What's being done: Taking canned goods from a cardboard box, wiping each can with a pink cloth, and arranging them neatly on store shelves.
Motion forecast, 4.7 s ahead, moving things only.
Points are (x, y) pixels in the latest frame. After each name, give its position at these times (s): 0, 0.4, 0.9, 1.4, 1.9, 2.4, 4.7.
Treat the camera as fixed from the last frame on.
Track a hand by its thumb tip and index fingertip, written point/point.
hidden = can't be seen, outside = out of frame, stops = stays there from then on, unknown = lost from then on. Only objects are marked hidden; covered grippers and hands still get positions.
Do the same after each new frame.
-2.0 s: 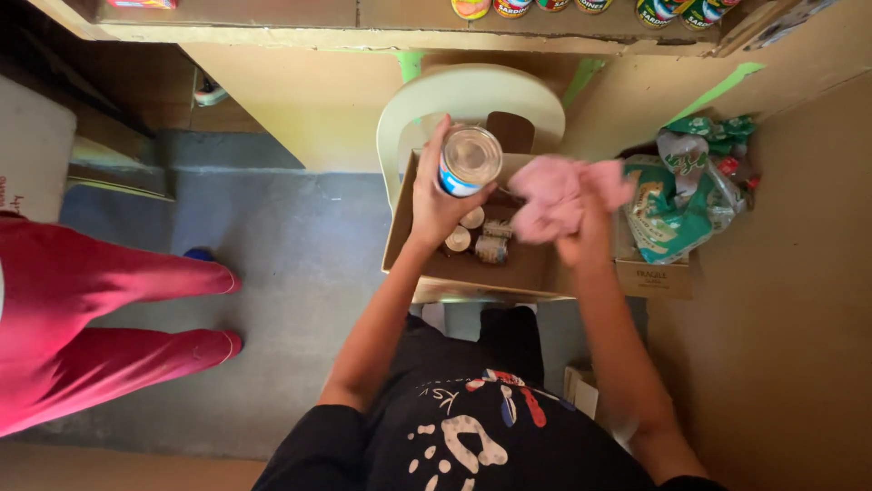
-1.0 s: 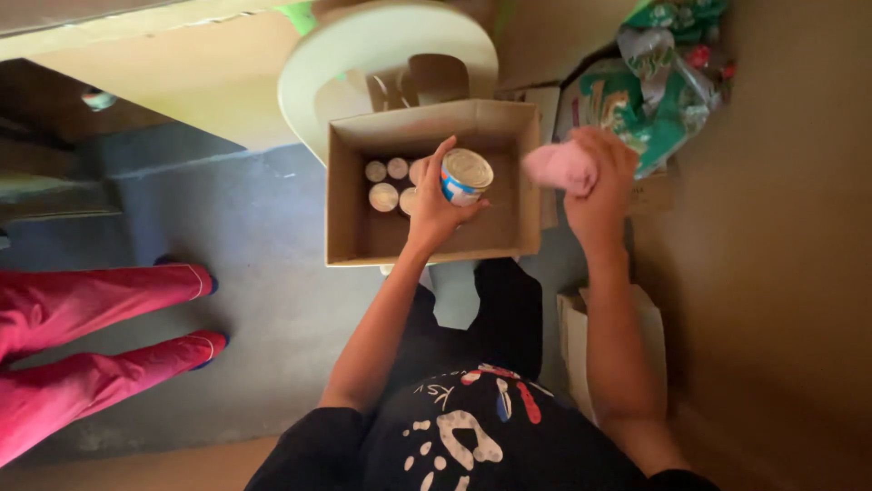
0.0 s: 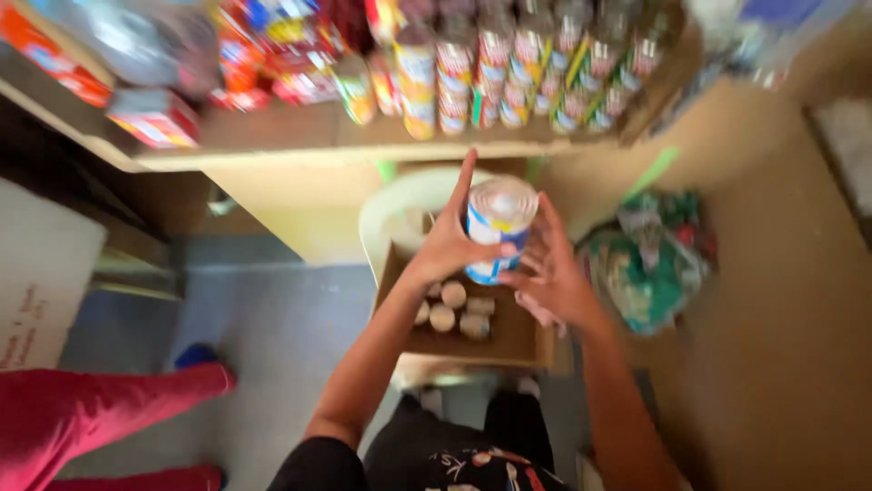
tall blue-label milk can: (499, 229) outside outside outside outside outside hidden
left hand: (512, 249)/(471, 150) outside outside outside outside outside outside
right hand: (507, 279)/(543, 197) outside outside outside outside outside outside

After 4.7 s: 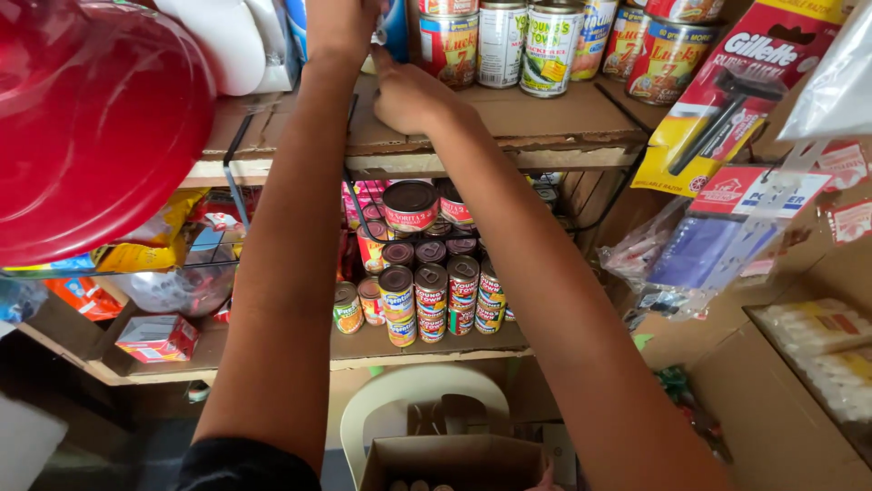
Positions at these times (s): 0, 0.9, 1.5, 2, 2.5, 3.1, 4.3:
white and light-blue Doreen can: hidden hidden (470, 477) (489, 461) outside outside (601, 477)
left hand: (376, 1)/(371, 8) outside/(471, 472) outside outside outside/(448, 469) outside (582, 470)/(565, 447)
right hand: (386, 95)/(375, 39) (437, 470)/(426, 466) outside (480, 459)/(496, 448) outside outside/(562, 464) outside/(637, 484)

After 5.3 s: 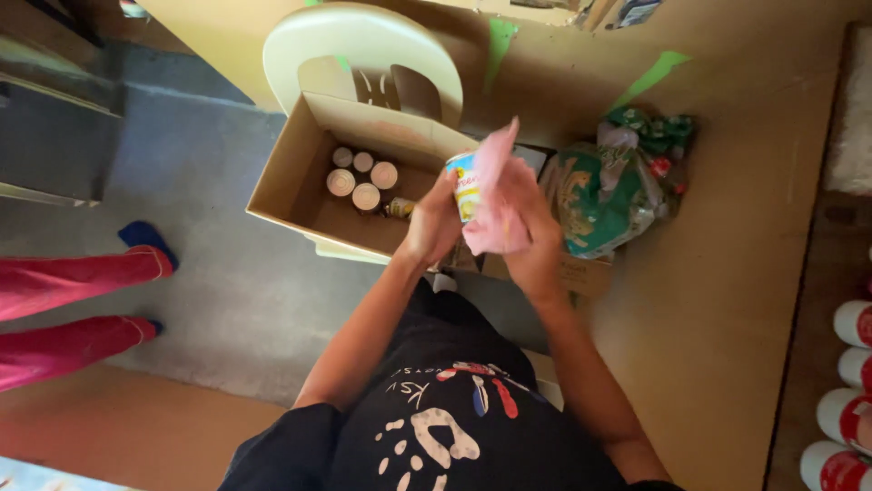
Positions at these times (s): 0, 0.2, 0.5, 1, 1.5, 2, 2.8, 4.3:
pink cloth: (499, 195) (506, 230) (543, 212) (516, 240) (538, 227) (544, 201) (531, 207) (477, 184)
white and light-blue Doreen can: (467, 187) (479, 181) (507, 188) (494, 199) (497, 226) (477, 207) (434, 187) (438, 203)
left hand: (452, 170)/(483, 152) (467, 177)/(466, 148) (488, 176)/(498, 152) (466, 165)/(519, 172) (516, 205)/(519, 173) (460, 165)/(496, 162) (415, 156)/(435, 154) (420, 170)/(445, 166)
right hand: (483, 226)/(498, 189) (512, 234)/(518, 218) (524, 225)/(555, 168) (508, 248)/(504, 228) (521, 234)/(519, 195) (517, 219)/(533, 158) (530, 216)/(542, 204) (514, 211)/(527, 194)

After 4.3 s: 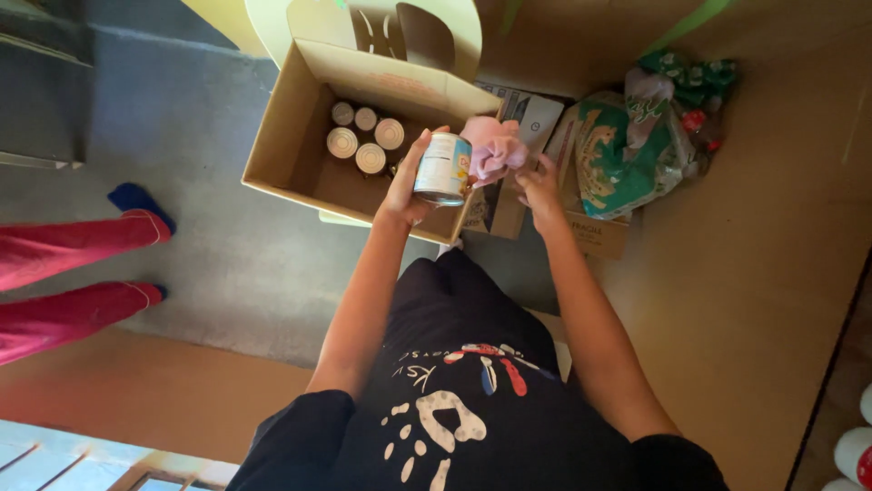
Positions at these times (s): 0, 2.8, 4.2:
white and light-blue Doreen can: (371, 158) (371, 158) (376, 138)

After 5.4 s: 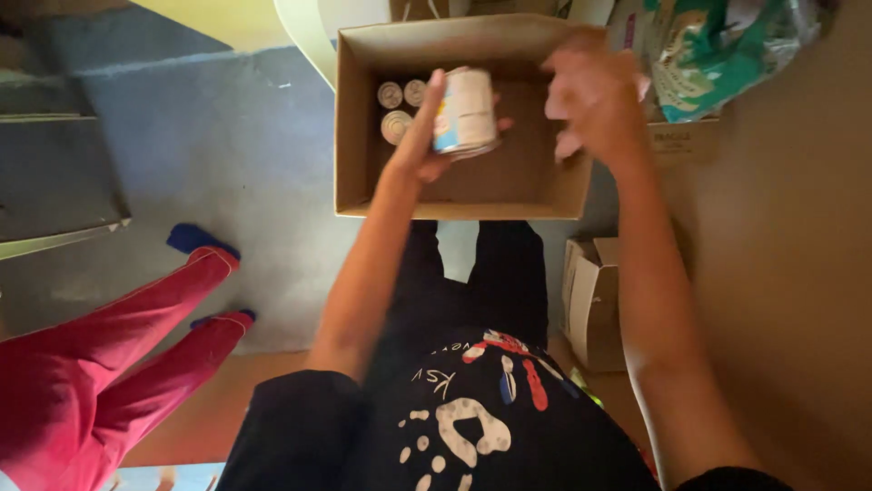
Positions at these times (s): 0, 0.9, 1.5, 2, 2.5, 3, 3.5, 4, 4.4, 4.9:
pink cloth: (579, 98) (432, 145) (495, 97) (543, 69) (550, 69) (530, 102) (481, 169) (687, 60) (568, 106) (583, 126)
white and light-blue Doreen can: (465, 112) (447, 111) (435, 110) (440, 129) (463, 163) (463, 141) (474, 164) (479, 176) (485, 174) (483, 156)
left hand: (426, 73)/(477, 76) (419, 119)/(448, 111) (422, 100)/(440, 83) (470, 132)/(400, 52) (437, 119)/(454, 79) (464, 132)/(434, 65) (443, 109)/(484, 105) (442, 144)/(487, 138) (448, 146)/(492, 140) (437, 122)/(485, 112)
right hand: (562, 104)/(554, 76) (449, 163)/(437, 125) (488, 132)/(479, 120) (521, 115)/(526, 63) (509, 118)/(519, 90) (504, 164)/(516, 117) (497, 208)/(480, 174) (661, 87)/(676, 46) (543, 158)/(544, 127) (536, 152)/(544, 107)

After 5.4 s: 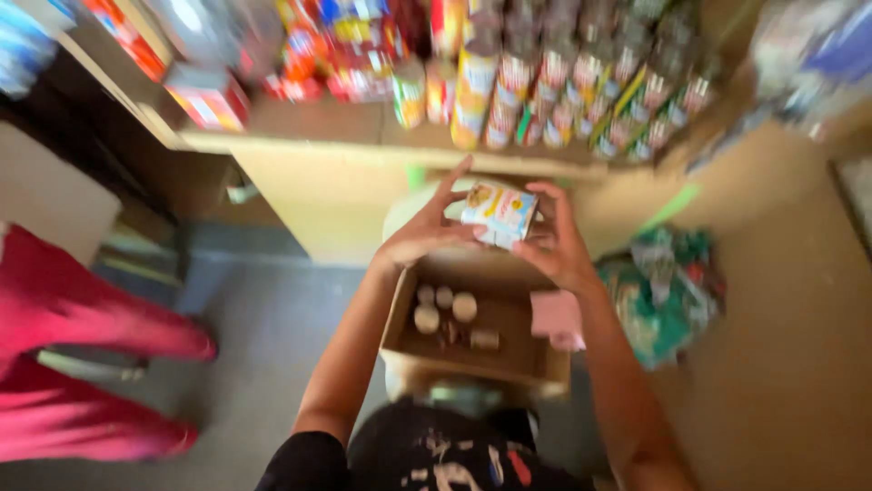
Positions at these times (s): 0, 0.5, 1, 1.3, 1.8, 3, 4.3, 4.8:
pink cloth: (557, 318) (557, 318) (557, 318) (557, 318) (557, 318) (557, 318) (541, 283) (652, 295)
white and light-blue Doreen can: (499, 214) outside outside outside hidden hidden hidden hidden
white and light-blue Doreen can: (463, 307) (463, 307) (463, 307) (463, 307) (463, 307) (463, 307) (465, 315) (515, 313)
left hand: (481, 225)/(469, 163) outside outside outside outside (442, 331)/(443, 323) (442, 279)/(485, 284) (486, 287)/(522, 295)
right hand: (514, 244)/(537, 181) outside outside outside outside (486, 332)/(486, 326) (516, 312)/(524, 285) (608, 328)/(611, 281)

